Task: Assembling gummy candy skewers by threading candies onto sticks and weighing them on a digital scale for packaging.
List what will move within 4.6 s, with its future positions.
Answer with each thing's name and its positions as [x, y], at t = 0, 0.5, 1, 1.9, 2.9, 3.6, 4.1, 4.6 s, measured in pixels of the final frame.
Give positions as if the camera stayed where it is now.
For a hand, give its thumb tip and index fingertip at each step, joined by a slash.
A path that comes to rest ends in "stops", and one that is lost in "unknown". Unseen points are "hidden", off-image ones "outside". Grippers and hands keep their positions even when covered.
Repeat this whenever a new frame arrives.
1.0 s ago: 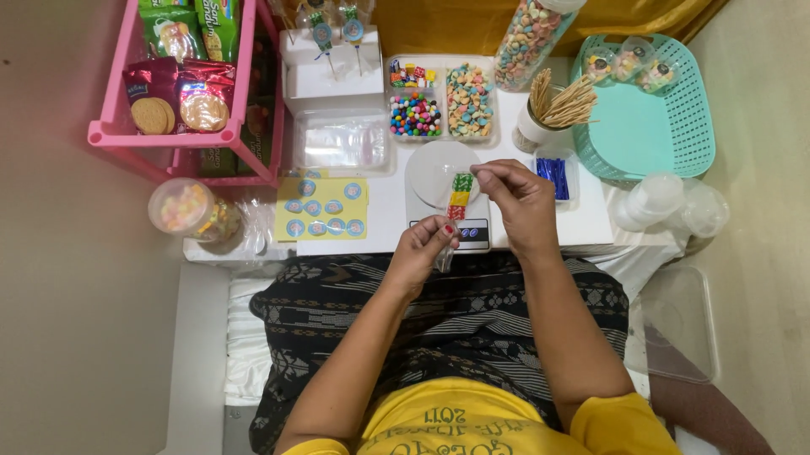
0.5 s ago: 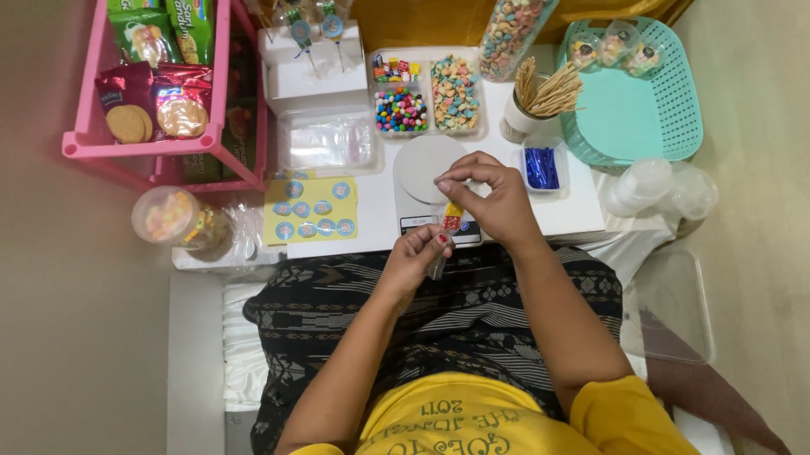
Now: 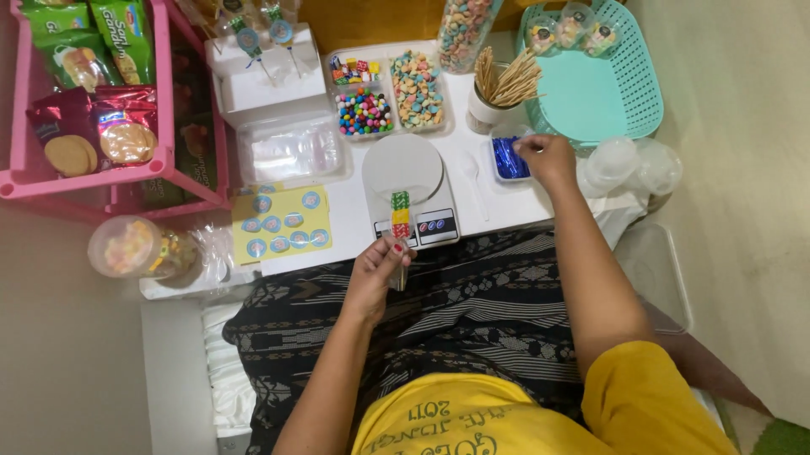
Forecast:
blue twist tie: hidden hidden hidden [511, 143] [423, 222] [405, 233] stops
left hand: [400, 242]/[403, 254] [398, 241]/[401, 254] [400, 240]/[403, 253] [405, 240]/[410, 252] [407, 233]/[411, 241] [405, 235]/[392, 222] [403, 234]/[391, 229] [400, 235]/[389, 231]
right hand: [518, 150]/[519, 146] [515, 159]/[514, 161] [516, 157]/[512, 159] [520, 157]/[515, 149] [429, 228]/[425, 216] [418, 233]/[414, 234] [420, 236]/[411, 224] [415, 237]/[416, 227]

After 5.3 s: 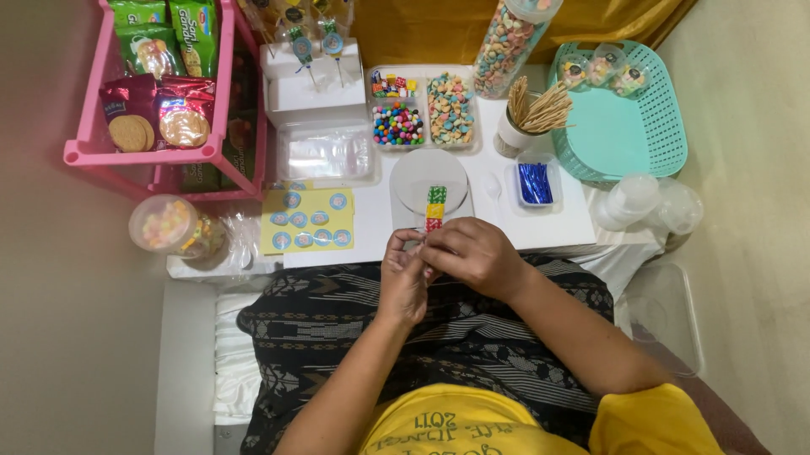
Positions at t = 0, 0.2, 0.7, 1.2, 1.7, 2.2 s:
gummy candy skewer in clear wrapper: [434, 217] [437, 218] [432, 221] [424, 224] [420, 231] [424, 237]
blue twist tie: [428, 242] [427, 243] [424, 245] [419, 247] [430, 252] [439, 256]
left hand: [432, 246]/[418, 237] [430, 239]/[421, 234] [421, 243]/[418, 239] [406, 234]/[413, 240] [415, 237]/[420, 242] [427, 245]/[424, 255]
right hand: [422, 265]/[424, 250] [432, 244]/[426, 240] [426, 245]/[437, 255] [429, 247]/[430, 254] [435, 247]/[446, 270] [445, 238]/[456, 269]

